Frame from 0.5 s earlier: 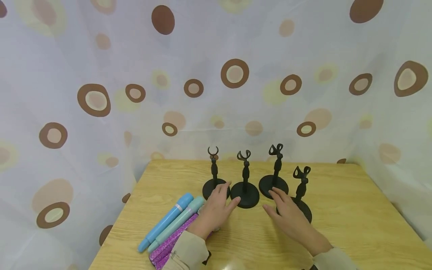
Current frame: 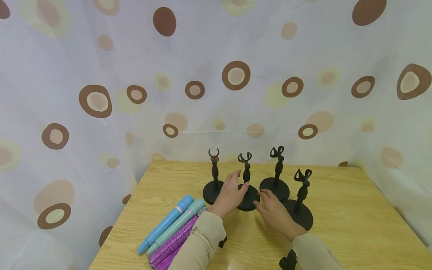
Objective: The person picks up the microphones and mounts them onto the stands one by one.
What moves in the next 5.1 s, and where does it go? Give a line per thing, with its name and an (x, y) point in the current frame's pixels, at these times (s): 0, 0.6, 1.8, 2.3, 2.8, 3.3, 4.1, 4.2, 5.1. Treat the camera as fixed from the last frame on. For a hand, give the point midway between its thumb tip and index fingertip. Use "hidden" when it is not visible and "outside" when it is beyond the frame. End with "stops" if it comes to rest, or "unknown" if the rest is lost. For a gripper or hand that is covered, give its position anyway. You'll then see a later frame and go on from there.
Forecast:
black microphone stand: (247, 182) (248, 185) (252, 201) (253, 208) (254, 216) (255, 221) stops
blue microphone: (167, 224) (167, 224) (167, 224) (167, 224) (167, 224) (167, 224) (167, 224) (167, 224) (178, 211)
left hand: (248, 174) (252, 171) (258, 186) (259, 193) (261, 200) (262, 205) (235, 201) (225, 197) (180, 210)
right hand: (260, 195) (255, 199) (256, 211) (254, 217) (255, 224) (256, 229) (256, 234) stops

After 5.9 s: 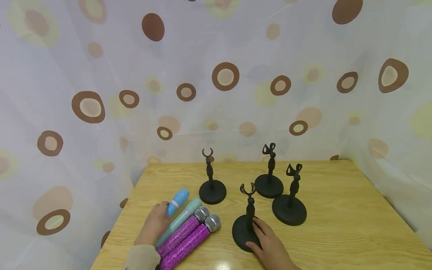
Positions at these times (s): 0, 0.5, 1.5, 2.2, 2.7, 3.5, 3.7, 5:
blue microphone: (173, 207) (181, 191) (215, 183) (231, 175) (246, 172) (253, 185) (251, 185) (253, 187)
left hand: (176, 206) (185, 191) (220, 184) (236, 176) (249, 172) (255, 180) (253, 182) (253, 187)

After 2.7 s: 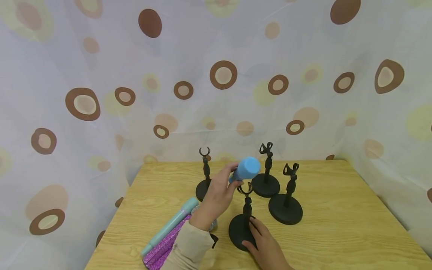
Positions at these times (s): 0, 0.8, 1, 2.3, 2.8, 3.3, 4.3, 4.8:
blue microphone: (244, 171) (250, 184) stops
left hand: (246, 172) (252, 180) (250, 181) (250, 186) (250, 186) (253, 201) (256, 205) (256, 204)

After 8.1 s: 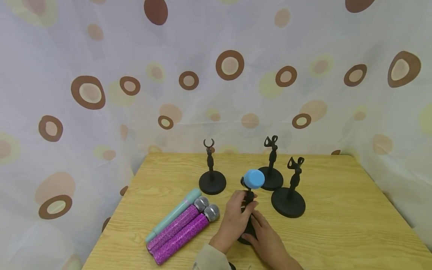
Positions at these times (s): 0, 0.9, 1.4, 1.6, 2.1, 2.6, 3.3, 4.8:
blue microphone: (253, 179) (254, 174) (255, 169) (255, 167) (256, 162) (257, 156) stops
left hand: (260, 197) (260, 192) (261, 189) (261, 187) (261, 185) (262, 180) stops
right hand: (249, 220) (249, 220) (250, 221) (250, 222) (249, 222) (249, 221) (254, 202) (253, 200)

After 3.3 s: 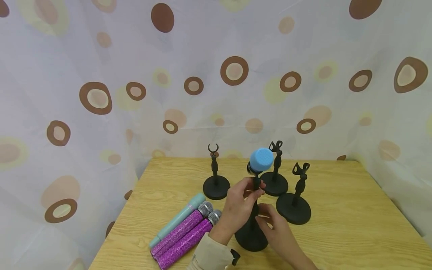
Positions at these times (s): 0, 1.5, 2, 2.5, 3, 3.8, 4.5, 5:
black microphone stand: (254, 217) (254, 217) (255, 215) (254, 206) (255, 206) (254, 207) (255, 207) (254, 212)
left hand: (267, 186) (267, 185) (265, 193) (264, 198) (265, 203) (264, 204) (264, 203) (257, 217)
right hand: (258, 208) (258, 205) (256, 205) (254, 214) (254, 216) (252, 216) (254, 215) (258, 234)

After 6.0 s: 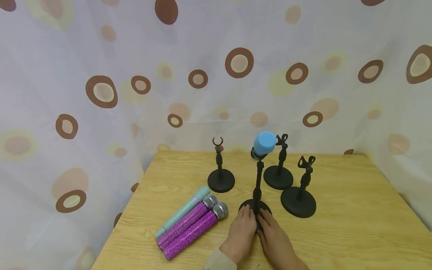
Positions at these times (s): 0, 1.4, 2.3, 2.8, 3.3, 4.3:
black microphone stand: (257, 197) (254, 177) (252, 166) stops
blue microphone: (263, 145) (259, 128) (256, 118) (256, 114) stops
left hand: (253, 212) (253, 195) (252, 183) (251, 179) (251, 179) (291, 201)
right hand: (261, 219) (259, 199) (257, 187) (256, 184) (257, 187) (305, 201)

